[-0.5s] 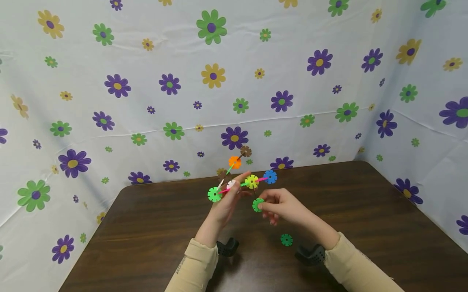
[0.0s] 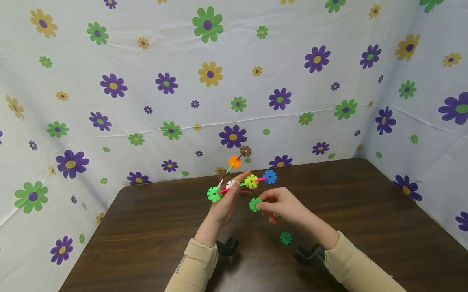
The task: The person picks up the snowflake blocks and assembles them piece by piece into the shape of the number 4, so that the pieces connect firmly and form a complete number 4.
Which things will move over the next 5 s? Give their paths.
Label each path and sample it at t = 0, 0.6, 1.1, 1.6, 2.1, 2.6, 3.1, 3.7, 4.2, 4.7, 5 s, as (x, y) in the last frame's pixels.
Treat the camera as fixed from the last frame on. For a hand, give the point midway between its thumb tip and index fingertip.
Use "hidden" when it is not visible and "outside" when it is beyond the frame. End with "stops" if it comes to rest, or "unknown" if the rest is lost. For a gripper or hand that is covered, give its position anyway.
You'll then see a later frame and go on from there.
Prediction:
light green snowflake block: (256, 204) (257, 203) (257, 204) (255, 203) (257, 200) (258, 196) (257, 195) (255, 193) stops
right hand: (256, 209) (258, 207) (259, 207) (257, 206) (258, 203) (259, 199) (260, 199) (269, 207) (269, 214) (270, 216) (272, 218)

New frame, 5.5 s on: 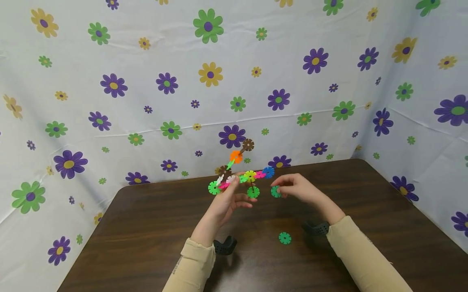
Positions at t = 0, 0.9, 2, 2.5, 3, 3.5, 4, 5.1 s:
dark green snowflake block: (276, 191) (253, 165) (249, 168) (250, 167) stops
right hand: (275, 189) (255, 162) (247, 166) (250, 173) (252, 176) stops

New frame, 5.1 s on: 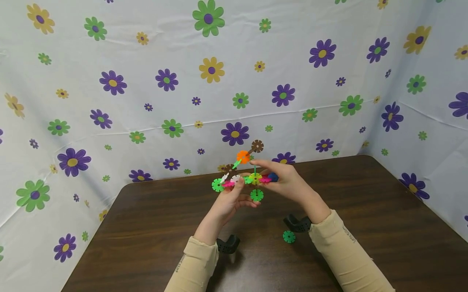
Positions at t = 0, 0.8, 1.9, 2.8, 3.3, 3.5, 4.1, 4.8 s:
dark green snowflake block: (289, 237) (289, 237) (289, 237) (289, 237) (289, 238) (289, 238) (283, 197) (261, 154)
right hand: (256, 176) (256, 176) (279, 177) (285, 235) (286, 241) (287, 242) (282, 198) (262, 150)

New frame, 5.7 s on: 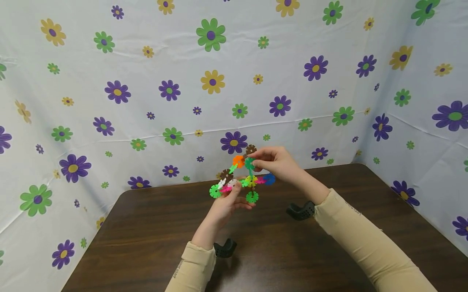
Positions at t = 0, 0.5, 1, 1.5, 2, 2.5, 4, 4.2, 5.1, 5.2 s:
multicolored snowflake block assembly: (240, 182) (240, 183) (239, 182) (239, 182) (238, 182) (240, 183) (248, 181) (249, 182) (238, 202) (238, 204)
light green snowflake block: (252, 197) (253, 197) (252, 196) (252, 196) (252, 196) (253, 199) (265, 196) (265, 198) (250, 216) (250, 218)
dark green snowflake block: (251, 172) (251, 173) (251, 173) (251, 172) (250, 173) (252, 174) hidden hidden (248, 195) (247, 196)
dark green snowflake block: (250, 164) (249, 165) (250, 164) (250, 164) (249, 163) (251, 164) (260, 159) (262, 161) (247, 189) (246, 191)
left hand: (243, 183) (243, 183) (243, 182) (244, 184) (243, 184) (244, 181) (223, 185) (224, 188) (218, 208) (218, 210)
right hand: (251, 161) (249, 162) (253, 163) (251, 186) (249, 184) (250, 185) (260, 182) (260, 184) (246, 202) (245, 203)

